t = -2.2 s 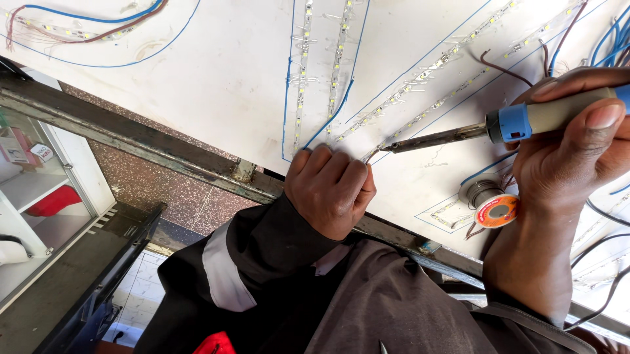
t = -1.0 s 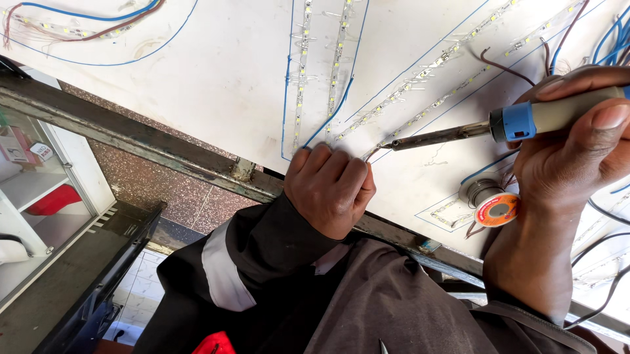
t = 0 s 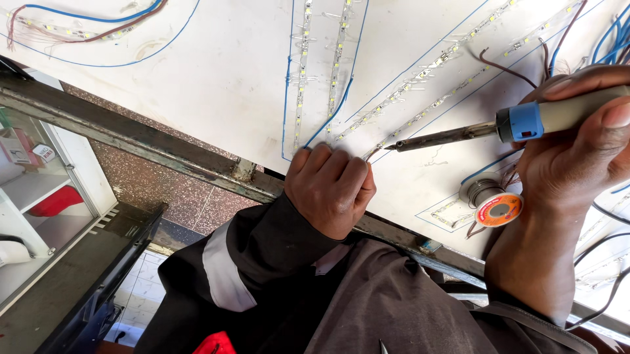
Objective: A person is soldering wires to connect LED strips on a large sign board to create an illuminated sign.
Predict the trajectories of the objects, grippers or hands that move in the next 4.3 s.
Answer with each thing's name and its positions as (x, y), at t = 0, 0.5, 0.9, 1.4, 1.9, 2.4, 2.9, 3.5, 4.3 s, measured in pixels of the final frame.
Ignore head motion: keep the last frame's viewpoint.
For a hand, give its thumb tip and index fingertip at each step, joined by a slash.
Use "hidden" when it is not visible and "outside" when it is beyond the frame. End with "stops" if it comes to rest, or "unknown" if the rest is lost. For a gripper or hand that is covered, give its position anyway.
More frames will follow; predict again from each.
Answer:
blue and grey soldering iron: (526, 122) (564, 120) (574, 122) (575, 123) (574, 123) (572, 121) (570, 121) (576, 124) (615, 155)
short brown wire: (367, 159) (366, 161) (366, 160) (367, 161) (367, 161) (366, 161) (366, 162) (356, 176) (354, 179)
left hand: (353, 164)/(349, 186) (359, 163)/(348, 183) (360, 162)/(348, 183) (356, 161)/(347, 185) (355, 163)/(346, 185) (357, 162)/(345, 186) (358, 163)/(346, 185) (341, 205)/(334, 192) (257, 208)/(243, 209)
right hand: (625, 109)/(562, 103) outside/(592, 103) outside/(603, 103) outside/(606, 103) outside/(606, 102) outside/(605, 103) outside/(603, 103) outside/(607, 107) outside

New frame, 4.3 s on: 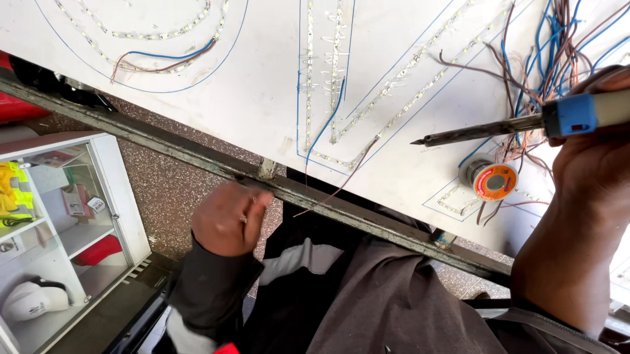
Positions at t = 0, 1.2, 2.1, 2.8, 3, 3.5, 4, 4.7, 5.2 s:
blue and grey soldering iron: (575, 115) (534, 105) (480, 56) (480, 55) (482, 55) (475, 58) (473, 60) outside outside
short blue wire: (326, 127) (334, 118) (346, 147) (335, 155) (342, 144) (343, 147) (336, 155) (356, 146) (360, 163)
left hand: (273, 195)/(262, 201) (317, 134)/(326, 120) (353, 154)/(344, 136) (341, 149)/(342, 142) (335, 146)/(338, 146) (339, 149)/(340, 150) (345, 147)/(340, 140) (353, 147)/(352, 149) (358, 156)/(354, 159)
right hand: outside/(600, 91) outside/(561, 81) (539, 1)/(490, 31) outside/(490, 31) outside/(489, 32) (529, 4)/(484, 35) (528, 6)/(482, 35) outside unknown

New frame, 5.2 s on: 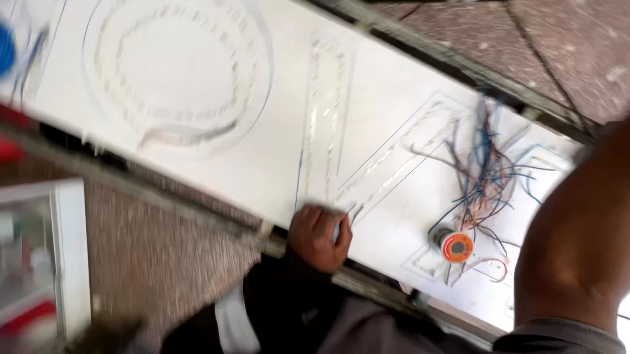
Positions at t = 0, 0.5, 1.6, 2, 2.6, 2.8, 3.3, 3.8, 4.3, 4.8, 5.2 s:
blue and grey soldering iron: (536, 73) (545, 54) (431, 139) (429, 143) stops
short blue wire: (348, 211) (350, 194) (351, 197) stops

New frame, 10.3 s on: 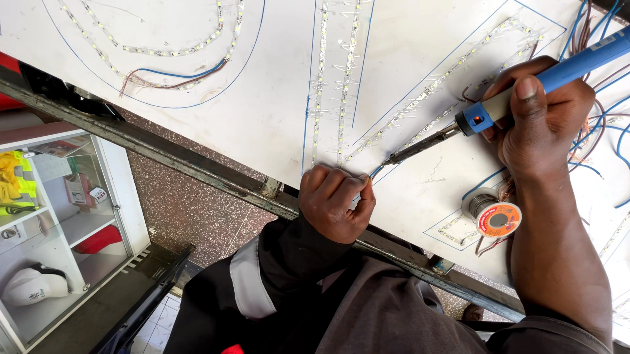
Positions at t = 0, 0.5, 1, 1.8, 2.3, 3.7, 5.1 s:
blue and grey soldering iron: (477, 118) (478, 118) (479, 119) (485, 117) (487, 117) (490, 119) (497, 119)
short blue wire: (372, 174) (372, 174) (372, 174) (373, 174) (373, 175) (373, 175) (336, 197)
left hand: (367, 180)/(363, 186) (366, 178)/(362, 186) (366, 178)/(362, 185) (366, 178)/(362, 185) (366, 177)/(362, 185) (366, 178)/(363, 181) (277, 232)/(278, 234)
right hand: (527, 81)/(493, 99) (529, 80)/(495, 95) (529, 82)/(495, 97) (539, 78)/(503, 93) (541, 79)/(505, 94) (545, 81)/(511, 93) (559, 83)/(511, 94)

